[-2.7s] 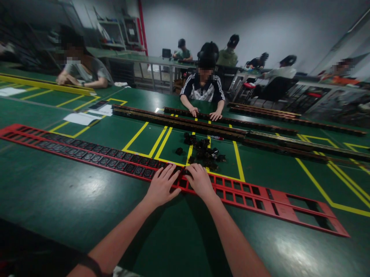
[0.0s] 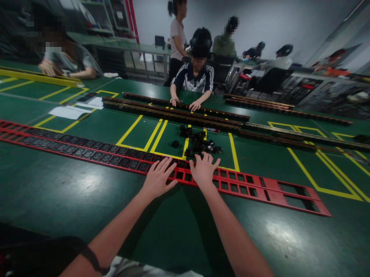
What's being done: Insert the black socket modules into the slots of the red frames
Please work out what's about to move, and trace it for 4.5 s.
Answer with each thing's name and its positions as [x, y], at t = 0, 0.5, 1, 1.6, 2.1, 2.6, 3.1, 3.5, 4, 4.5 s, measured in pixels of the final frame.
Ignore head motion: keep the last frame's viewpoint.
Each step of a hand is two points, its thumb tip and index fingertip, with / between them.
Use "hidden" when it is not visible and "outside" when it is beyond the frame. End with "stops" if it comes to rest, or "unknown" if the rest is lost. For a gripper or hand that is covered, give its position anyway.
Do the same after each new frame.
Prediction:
right hand: [192, 160]/[195, 156] [194, 160]/[194, 159] [188, 162]/[185, 154] [191, 161]/[189, 159] [194, 161]/[190, 152] [195, 162]/[191, 155] [194, 163]/[191, 156] [189, 163]/[192, 157] [196, 161]/[191, 152] [193, 159]/[192, 157]

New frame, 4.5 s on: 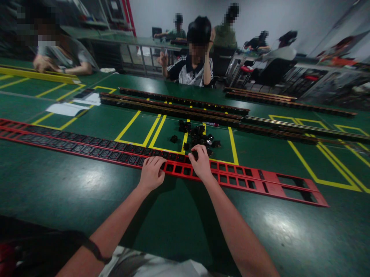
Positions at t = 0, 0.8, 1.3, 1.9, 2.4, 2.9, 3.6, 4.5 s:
black socket module: [194, 154] [193, 154] [185, 160] [167, 166] [166, 167] [168, 167] stops
left hand: [160, 170]/[167, 163] [160, 170]/[167, 163] [160, 170]/[167, 164] [160, 170]/[167, 163] [160, 170]/[167, 164] [164, 169]/[169, 163] [170, 170]/[170, 163] [170, 170]/[170, 162]
right hand: [192, 154]/[191, 152] [189, 155]/[190, 148] [182, 162]/[180, 153] [170, 171]/[167, 166] [169, 171]/[167, 167] [170, 170]/[168, 168] [207, 154]/[206, 150] [206, 154]/[203, 141]

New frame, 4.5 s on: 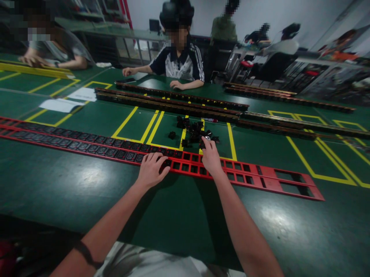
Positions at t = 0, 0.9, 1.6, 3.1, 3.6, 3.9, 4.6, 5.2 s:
black socket module: [203, 145] [202, 151] [203, 151] [175, 166] stops
right hand: [204, 150]/[201, 137] [198, 152]/[199, 149] [198, 151]/[199, 149] [175, 169]/[174, 166] [175, 166]/[174, 168] stops

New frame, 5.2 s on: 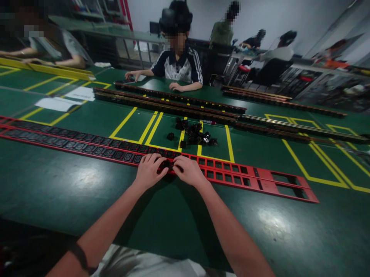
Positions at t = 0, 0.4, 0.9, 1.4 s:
right hand: [175, 167]/[173, 169] [175, 166]/[174, 169] [180, 157]/[181, 146] [178, 157]/[181, 147]

